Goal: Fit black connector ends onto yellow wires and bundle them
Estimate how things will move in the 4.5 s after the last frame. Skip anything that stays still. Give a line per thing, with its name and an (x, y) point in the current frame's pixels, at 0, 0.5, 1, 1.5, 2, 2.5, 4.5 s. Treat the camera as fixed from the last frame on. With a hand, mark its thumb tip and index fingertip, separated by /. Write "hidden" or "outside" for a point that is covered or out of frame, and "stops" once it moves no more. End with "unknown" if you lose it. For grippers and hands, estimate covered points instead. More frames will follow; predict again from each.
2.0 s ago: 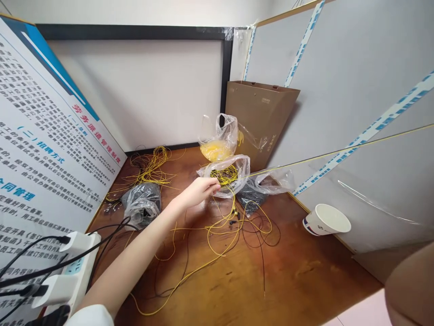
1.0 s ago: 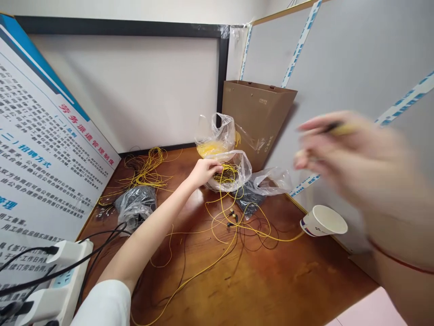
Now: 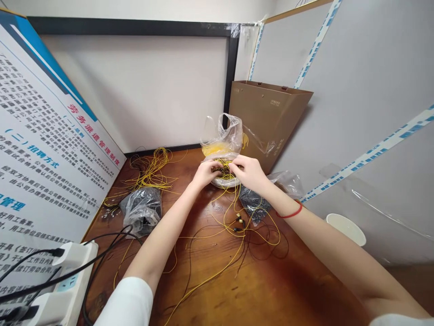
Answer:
clear plastic bag of wires: (224, 174) (230, 175) (227, 174) (226, 175) (227, 171) (225, 172) (228, 182)
left hand: (220, 172)/(224, 169) (222, 174)/(225, 169) (221, 171)/(226, 170) (216, 171)/(220, 168) (218, 173)/(220, 170) (215, 173)/(219, 167) (201, 176)/(206, 179)
right hand: (230, 165)/(230, 174) (243, 164)/(243, 175) (229, 178)/(228, 180) (238, 173)/(236, 176) (223, 178)/(220, 180) (220, 172)/(218, 170) (243, 185)/(237, 168)

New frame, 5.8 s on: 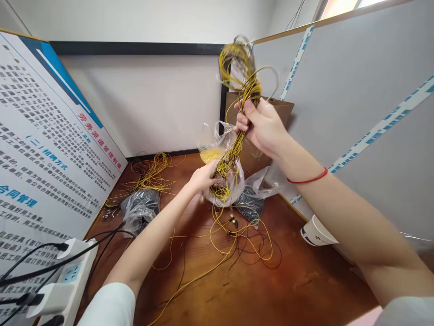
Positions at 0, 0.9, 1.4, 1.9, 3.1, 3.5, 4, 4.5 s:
clear plastic bag of wires: (226, 187) (226, 187) (226, 187) (226, 183) (212, 177) (215, 182) (220, 180) (223, 180)
knotted bundle of yellow and black wires: (243, 113) (234, 132) (267, 79) (274, 80) (333, 69) (294, 86) (300, 84) (295, 81)
tangled bunch of yellow and black wires: (220, 190) (220, 190) (220, 190) (220, 190) (220, 190) (227, 169) (231, 168) (234, 168)
left hand: (220, 180)/(223, 160) (239, 163)/(243, 151) (237, 161)/(235, 150) (210, 160)/(214, 157) (203, 150)/(201, 160) (224, 167)/(223, 151) (230, 168)/(237, 155) (231, 168)/(238, 155)
right hand: (243, 92)/(241, 107) (226, 113)/(227, 124) (275, 42)/(267, 52) (257, 41)/(254, 59) outside (308, 49)/(297, 60) (317, 49)/(304, 57) (311, 46)/(298, 54)

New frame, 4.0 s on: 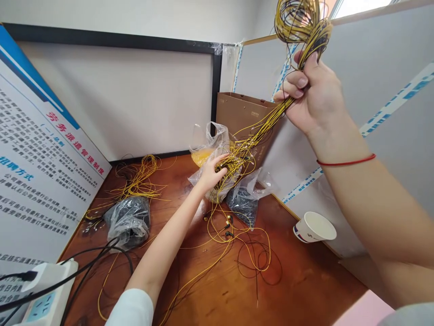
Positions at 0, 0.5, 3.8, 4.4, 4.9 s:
clear plastic bag of wires: (216, 184) (218, 183) (204, 190) stops
knotted bundle of yellow and black wires: (295, 86) (291, 84) (307, 98) (371, 65) (237, 138)
tangled bunch of yellow and black wires: (227, 172) (229, 172) hidden (222, 177) (222, 179)
left hand: (224, 170)/(230, 157) (225, 170)/(231, 156) (239, 145)/(256, 153) (220, 173)/(215, 178) (235, 151)/(240, 150)
right hand: (310, 52)/(300, 58) (306, 47)/(295, 55) (318, 48)/(297, 57) outside/(414, 2) (233, 125)/(235, 128)

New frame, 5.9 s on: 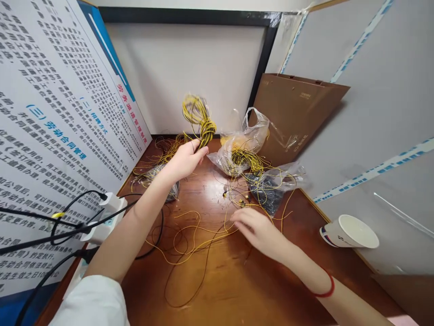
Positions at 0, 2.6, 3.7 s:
knotted bundle of yellow and black wires: (201, 131) (209, 163) (209, 163)
left hand: (206, 150)/(206, 156) (246, 169)/(247, 170) (237, 161)/(239, 163)
right hand: (236, 222)/(230, 225) (286, 171)/(285, 174) (242, 182)/(239, 186)

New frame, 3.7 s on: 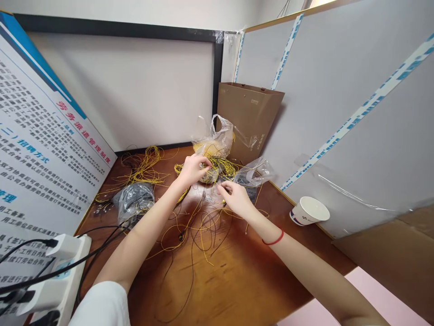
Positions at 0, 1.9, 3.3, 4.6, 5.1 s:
yellow and black wire with black connector: hidden hidden (174, 243) (154, 222) (136, 229)
yellow and black wire with black connector: hidden hidden hidden (166, 270) (180, 277)
left hand: (209, 167)/(211, 168) (212, 162)/(221, 158) (156, 231)/(154, 210) (146, 234)/(155, 248) (123, 241)/(139, 251)
right hand: (216, 186)/(215, 191) (382, 136)/(362, 162) (235, 188)/(232, 185) (161, 218)/(170, 226) (184, 281)/(186, 275)

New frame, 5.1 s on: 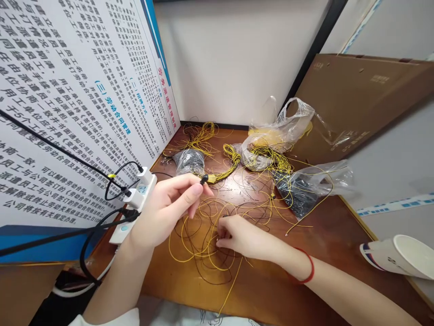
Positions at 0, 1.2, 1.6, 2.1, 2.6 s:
yellow and black wire with black connector: (204, 180) (220, 174) (217, 176) (196, 166) (211, 176)
yellow and black wire with black connector: (218, 237) (228, 178) (222, 180) (203, 164) (218, 174)
yellow and black wire with black connector: (227, 224) (227, 224) (227, 224) (224, 218) (225, 195)
left hand: (203, 182)/(209, 197) (224, 176)/(223, 189) (222, 186)/(222, 199) (204, 166)/(202, 184) (220, 177)/(222, 190)
right hand: (219, 243)/(222, 239) (219, 183)/(227, 179) (215, 175)/(228, 181) (230, 219)/(230, 218) (223, 200)/(218, 197)

